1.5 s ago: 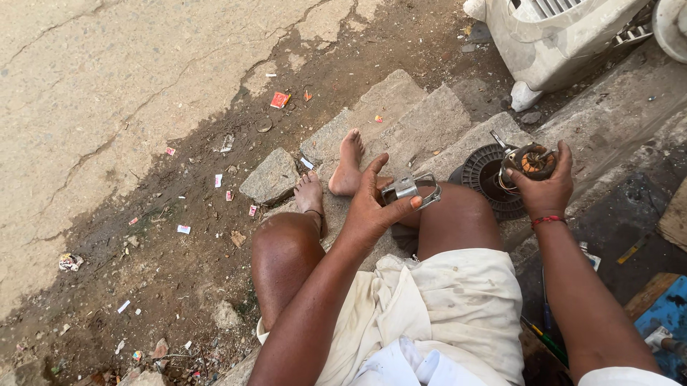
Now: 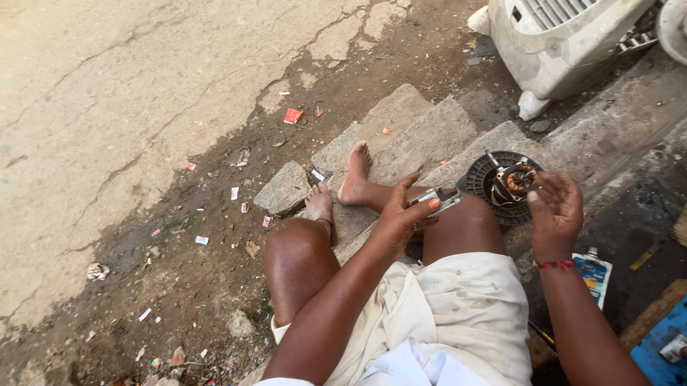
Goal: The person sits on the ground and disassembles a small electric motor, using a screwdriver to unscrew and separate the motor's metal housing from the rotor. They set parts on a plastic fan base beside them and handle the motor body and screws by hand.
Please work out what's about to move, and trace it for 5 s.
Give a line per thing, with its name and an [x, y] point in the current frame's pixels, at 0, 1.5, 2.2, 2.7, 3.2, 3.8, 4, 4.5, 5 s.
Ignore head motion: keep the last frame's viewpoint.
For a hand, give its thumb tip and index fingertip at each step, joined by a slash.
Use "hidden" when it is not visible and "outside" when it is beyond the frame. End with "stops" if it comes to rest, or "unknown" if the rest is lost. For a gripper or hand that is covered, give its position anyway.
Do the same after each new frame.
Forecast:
cross-shaped metal motor housing cover: [436, 200] [454, 220] [567, 181] [557, 172] [537, 172] [534, 175] [535, 175] [536, 172] [534, 167]
left hand: [435, 203]/[415, 176] [456, 252]/[436, 174] [431, 205]/[399, 163] [434, 206]/[401, 164] [437, 207]/[404, 167] stops
right hand: [527, 194]/[554, 170] [471, 239]/[462, 195] [599, 188]/[586, 162] [556, 186]/[576, 148] [533, 191]/[549, 143] [533, 197]/[544, 145] [533, 197]/[543, 145] [525, 189]/[551, 143] [515, 173]/[556, 163]

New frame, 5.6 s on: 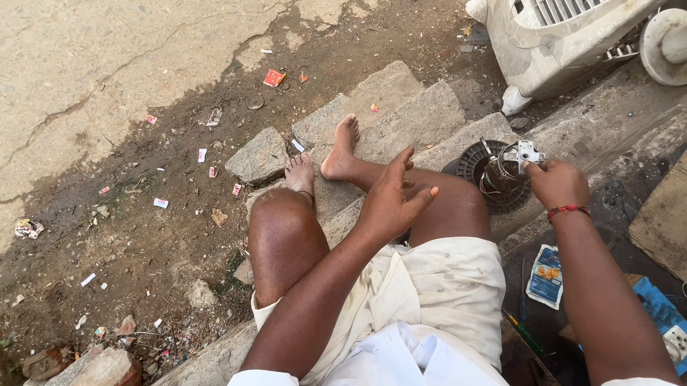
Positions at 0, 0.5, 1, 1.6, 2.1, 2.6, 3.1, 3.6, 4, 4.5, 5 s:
right hand: [527, 165]/[541, 171] [526, 166]/[527, 172] [530, 167]/[528, 173] [532, 169]/[530, 174] [532, 169]/[531, 174] [527, 172]/[526, 177] [520, 174]/[517, 178] [511, 182]/[540, 157] [505, 183]/[532, 146] [500, 180]/[536, 157] [499, 183]/[533, 159]

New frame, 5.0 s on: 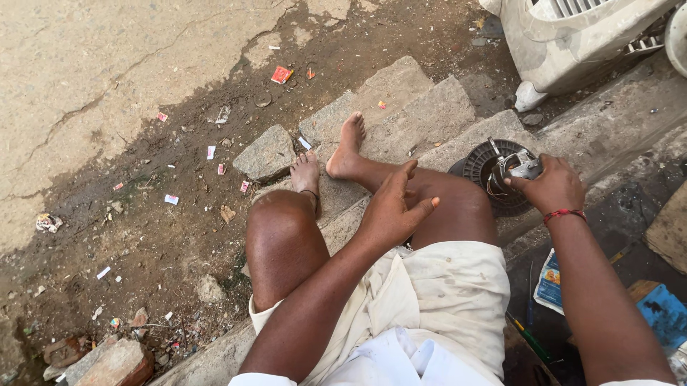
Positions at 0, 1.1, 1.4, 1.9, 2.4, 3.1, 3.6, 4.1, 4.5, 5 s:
left hand: [437, 202]/[410, 158] [433, 203]/[409, 161] [432, 201]/[407, 161] [430, 204]/[407, 164] [424, 205]/[402, 165] [378, 172]/[363, 142] [290, 119]/[276, 102] [299, 121]/[283, 96] [291, 131]/[278, 112] [283, 137]/[270, 116]
right hand: [507, 183]/[544, 159] [526, 182]/[558, 162] [508, 181]/[547, 154] [501, 176]/[538, 154] [496, 180]/[533, 159] [515, 249]/[523, 240] [499, 262]/[504, 251] [503, 276]/[511, 265] [488, 291]/[500, 278] [482, 296]/[493, 284]

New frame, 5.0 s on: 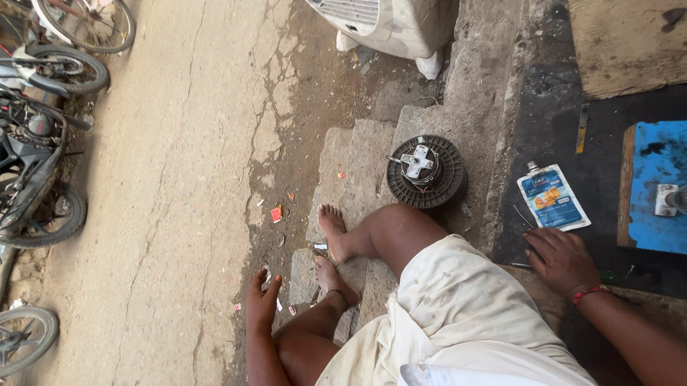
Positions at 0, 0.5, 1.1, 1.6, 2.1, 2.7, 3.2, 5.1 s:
left hand: [278, 277]/[264, 269] [290, 269]/[273, 260] [298, 271]/[280, 261] [306, 272]/[289, 263] [299, 275]/[283, 265] [293, 276]/[278, 268] [294, 276]/[279, 269] [308, 265]/[289, 256]
right hand: [529, 254]/[527, 235] [531, 260]/[529, 241] [537, 262]/[535, 242] [542, 265]/[542, 244] [539, 273]/[537, 254] [530, 278]/[530, 260] [531, 279]/[531, 261] [518, 260]/[517, 242]

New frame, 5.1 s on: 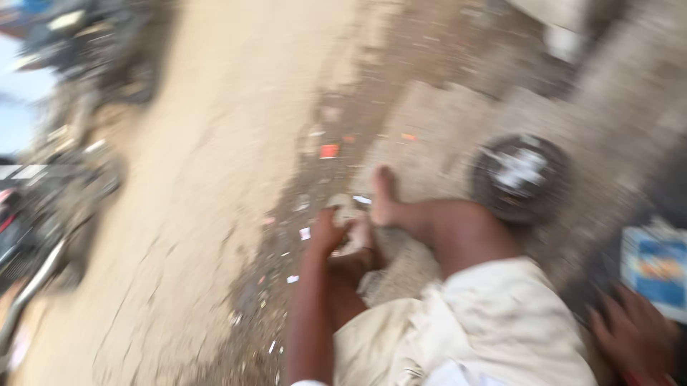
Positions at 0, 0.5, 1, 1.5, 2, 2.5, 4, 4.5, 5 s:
left hand: [354, 222]/[338, 205] [353, 213]/[333, 201] [359, 209]/[342, 195] [354, 222]/[337, 205] [357, 220]/[343, 200] [363, 224]/[350, 200] [367, 221]/[354, 200] [365, 223]/[352, 205] [363, 224]/[350, 205]

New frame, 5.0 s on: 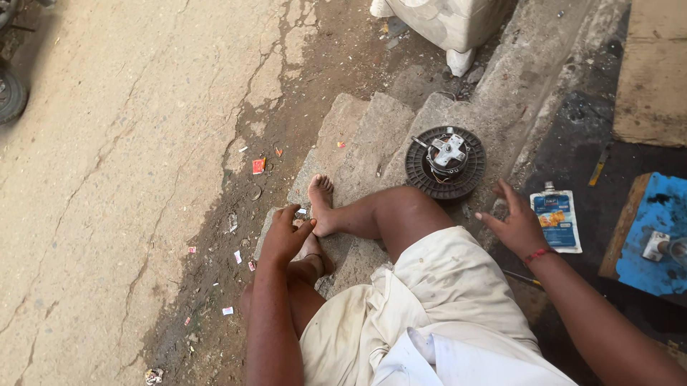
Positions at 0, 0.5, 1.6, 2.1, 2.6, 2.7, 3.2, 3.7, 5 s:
motor body with copper windings: [448, 157] [449, 156] [453, 155] [453, 155] [453, 155] [452, 156] [452, 156] [451, 157] [471, 131]
cross-shaped metal motor housing cover: [449, 150] [449, 149] [453, 149] [453, 149] [452, 149] [452, 150] [453, 150] [451, 151] [485, 117]
right hand: [480, 217]/[503, 180] [442, 178]/[477, 127] [445, 178]/[484, 132] [441, 177]/[483, 131] [442, 175]/[478, 135] [443, 176]/[478, 135] [440, 177]/[479, 135] [437, 179]/[476, 137] [465, 141]/[507, 101]

